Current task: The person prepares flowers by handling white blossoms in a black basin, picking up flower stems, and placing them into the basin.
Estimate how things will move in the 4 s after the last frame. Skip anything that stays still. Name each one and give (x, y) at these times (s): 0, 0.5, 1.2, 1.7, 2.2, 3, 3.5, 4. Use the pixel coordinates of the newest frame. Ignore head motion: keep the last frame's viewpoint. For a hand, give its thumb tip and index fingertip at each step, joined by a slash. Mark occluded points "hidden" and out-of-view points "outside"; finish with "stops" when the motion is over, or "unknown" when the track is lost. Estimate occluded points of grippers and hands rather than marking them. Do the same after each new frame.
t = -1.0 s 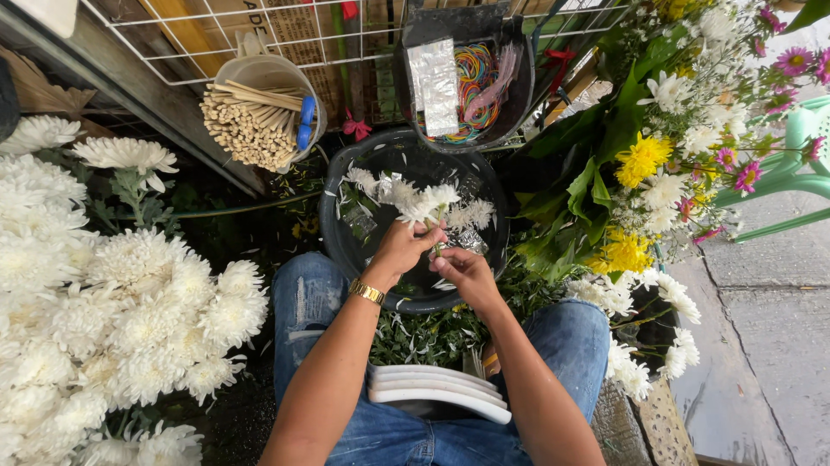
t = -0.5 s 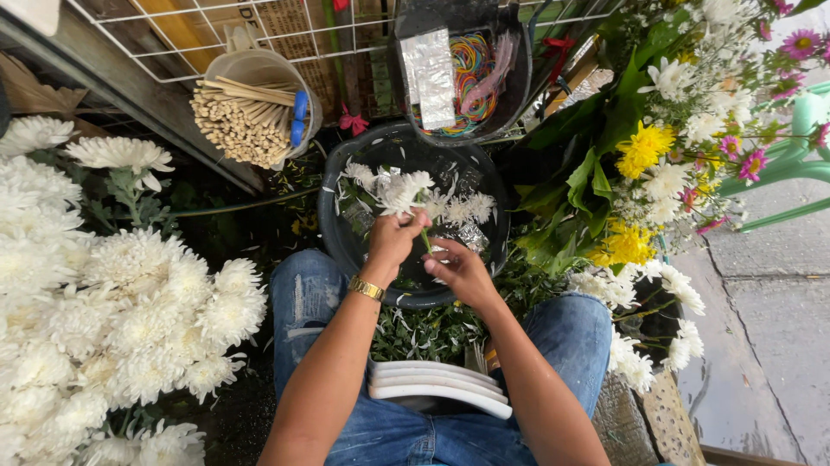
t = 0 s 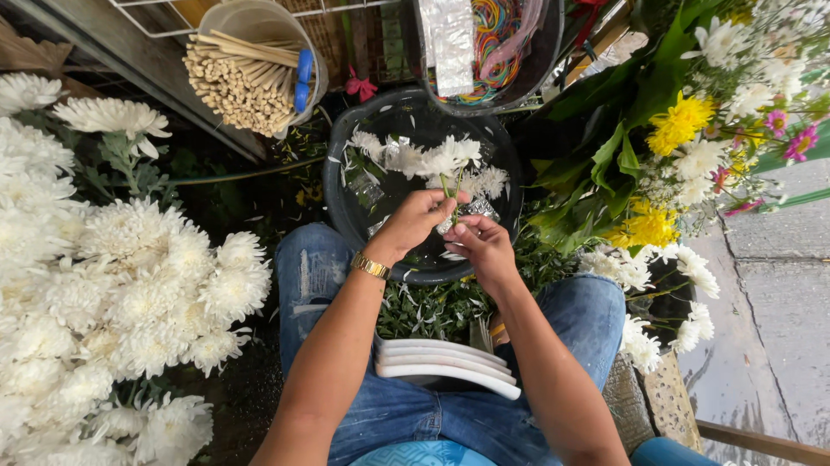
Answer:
white chrysanthemum sprig: (447, 162) (381, 135) (364, 126) (372, 128) (373, 132) (457, 180) (450, 180) (442, 176)
left hand: (459, 196)/(467, 201) (389, 168)/(401, 172) (371, 161)/(388, 164) (367, 159)/(382, 165) (376, 168)/(388, 169) (451, 231)/(440, 217) (448, 237)/(437, 224) (443, 232)/(432, 221)
right hand: (454, 226)/(453, 221) (420, 260)/(417, 254) (404, 291)/(410, 247) (424, 321)/(431, 309) (404, 257)/(408, 257) (469, 230)/(471, 224) (468, 230)/(462, 229) (458, 235)/(461, 232)

